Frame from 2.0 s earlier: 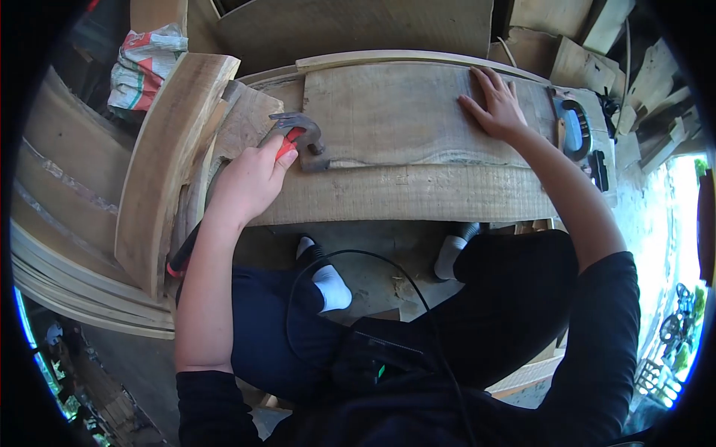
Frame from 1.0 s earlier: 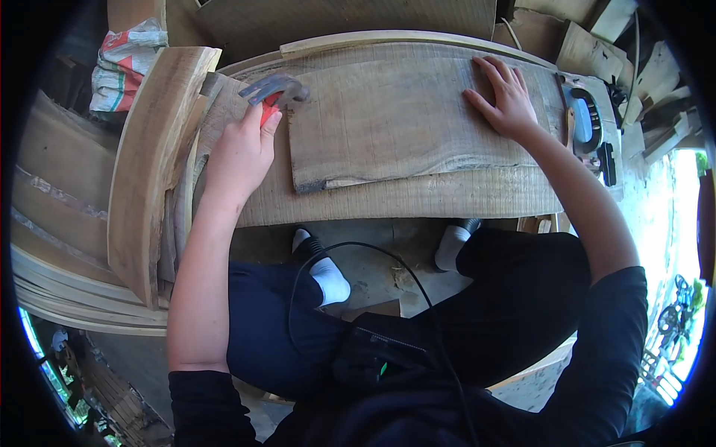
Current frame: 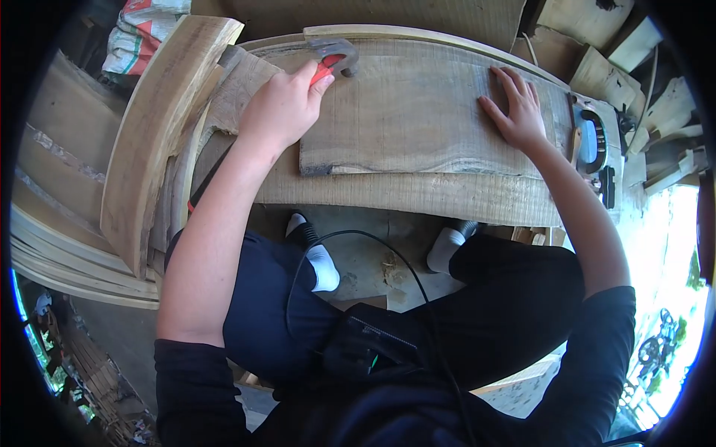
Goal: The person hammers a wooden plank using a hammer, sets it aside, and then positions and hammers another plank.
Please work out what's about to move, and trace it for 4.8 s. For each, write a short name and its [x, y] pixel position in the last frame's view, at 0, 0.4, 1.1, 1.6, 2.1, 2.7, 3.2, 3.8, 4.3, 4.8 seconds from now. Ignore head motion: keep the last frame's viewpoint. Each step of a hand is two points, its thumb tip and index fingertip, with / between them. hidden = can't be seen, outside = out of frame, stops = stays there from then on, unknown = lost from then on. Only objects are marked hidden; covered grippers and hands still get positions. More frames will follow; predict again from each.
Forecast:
claw hammer with red and black handle: [320, 74] [316, 105] [306, 161] [330, 150] [339, 117] [343, 79] [329, 80] [347, 114] [342, 149] [360, 175]
left hand: [329, 78]/[312, 81] [329, 107]/[315, 106] [322, 164]/[306, 159] [343, 158]/[328, 150] [352, 124]/[334, 118] [356, 83]/[332, 89] [337, 83]/[315, 89] [353, 121]/[332, 118] [349, 157]/[330, 154] [362, 184]/[345, 171]
right hand: [483, 98]/[496, 65] [483, 98]/[497, 66] [484, 96]/[497, 65] [483, 96]/[494, 65] [483, 96]/[495, 66] [483, 98]/[495, 66] [463, 118]/[478, 78] [466, 114]/[479, 75] unknown

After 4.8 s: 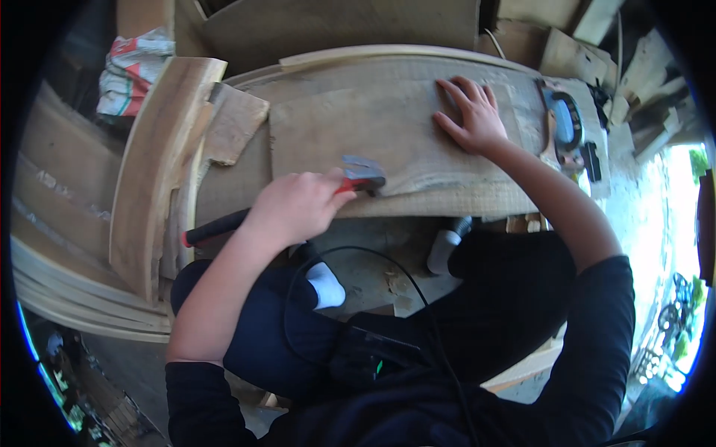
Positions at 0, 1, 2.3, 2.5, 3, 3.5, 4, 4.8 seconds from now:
claw hammer with red and black handle: [343, 187] [355, 137] [346, 98] [356, 90] [370, 133] [373, 177] [369, 143] [380, 98]
left hand: [346, 194]/[330, 185] [356, 146]/[337, 150] [345, 109]/[331, 102] [352, 103]/[342, 94] [367, 144]/[365, 128] [369, 188]/[378, 170] [369, 154]/[372, 136] [384, 104]/[375, 86]
right hand: [436, 115]/[441, 77] [440, 116]/[444, 80] [498, 127]/[505, 94] [488, 130]/[497, 98] stops

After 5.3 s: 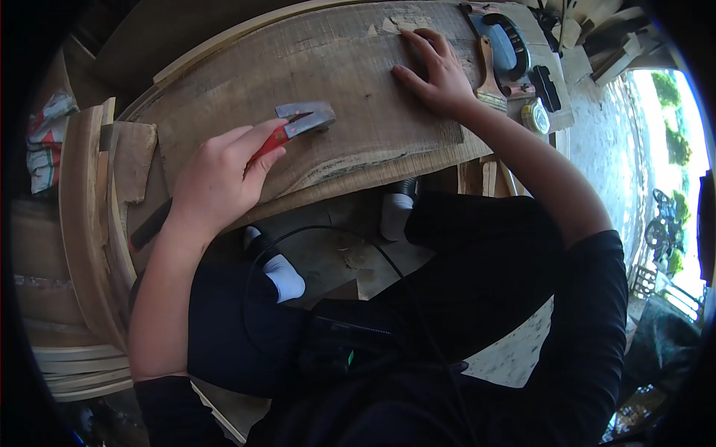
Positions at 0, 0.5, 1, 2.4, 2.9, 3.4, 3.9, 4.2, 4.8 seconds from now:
claw hammer with red and black handle: [270, 142] [297, 160] [280, 92] [336, 125] [324, 69] [356, 72] [386, 162] [366, 104] [387, 57]
left hand: [281, 150]/[282, 126] [300, 176]/[298, 155] [292, 99]/[283, 84] [341, 140]/[346, 112] [328, 78]/[323, 57] [363, 82]/[358, 62] [375, 174]/[397, 137] [372, 115]/[376, 85] [393, 68]/[386, 53]

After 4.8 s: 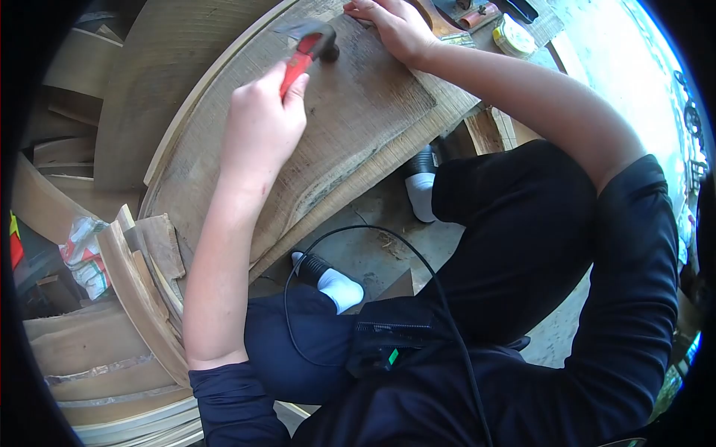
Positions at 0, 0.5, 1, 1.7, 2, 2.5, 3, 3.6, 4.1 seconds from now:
claw hammer with red and black handle: [294, 70] [351, 121] [324, 92] [372, 79] [410, 142] [242, 278] [207, 323] [202, 310] [178, 275]
left hand: [304, 79]/[295, 66] [357, 136]/[348, 107] [339, 100]/[327, 75] [380, 82]/[364, 66] [403, 164]/[395, 137] [252, 286]/[236, 278] [213, 327]/[216, 336] [207, 316]/[208, 320] [184, 280]/[185, 286]
right hand: outside/[354, 5] outside/[354, 4] outside outside outside [329, 18]/[329, 7] [306, 46]/[311, 19] [304, 45]/[310, 17] unknown

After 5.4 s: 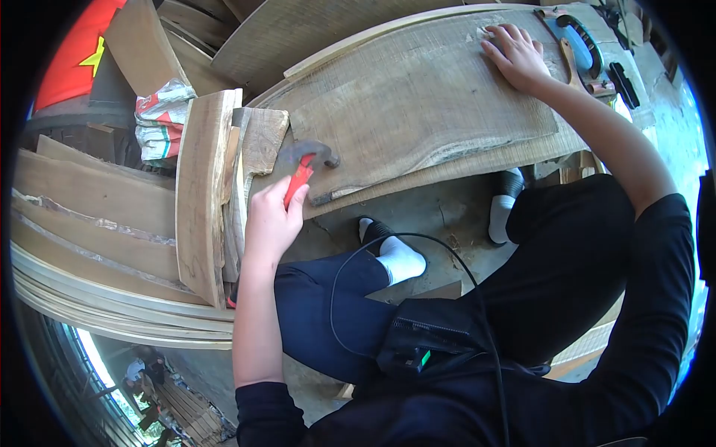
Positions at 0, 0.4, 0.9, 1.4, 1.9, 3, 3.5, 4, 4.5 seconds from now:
claw hammer with red and black handle: [299, 181] [298, 116] [316, 163] [344, 202] [333, 139] [357, 172] [378, 178] [365, 110] [377, 79]
left hand: [304, 187]/[297, 182] [308, 120]/[302, 125] [323, 167]/[315, 167] [353, 209]/[346, 196] [342, 146]/[334, 152] [364, 177]/[354, 166] [384, 185]/[375, 172] [373, 119]/[360, 117] [385, 85]/[373, 90]

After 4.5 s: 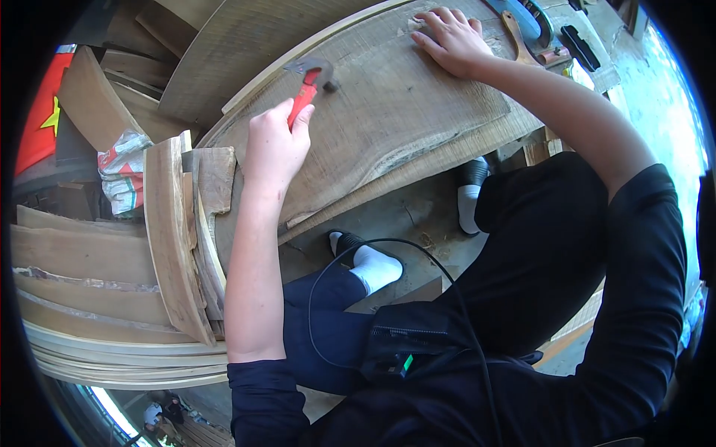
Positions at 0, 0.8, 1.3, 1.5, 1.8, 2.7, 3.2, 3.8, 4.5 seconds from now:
claw hammer with red and black handle: [302, 102] [341, 204] [337, 155] [327, 132] [318, 115] [370, 141] [387, 155] [366, 77] [402, 127]
left hand: [310, 107]/[300, 114] [353, 208]/[344, 189] [348, 159]/[337, 148] [338, 137]/[327, 134] [330, 118]/[323, 121] [379, 151]/[365, 136] [398, 164]/[387, 145] [374, 85]/[359, 92] [410, 139]/[398, 127]

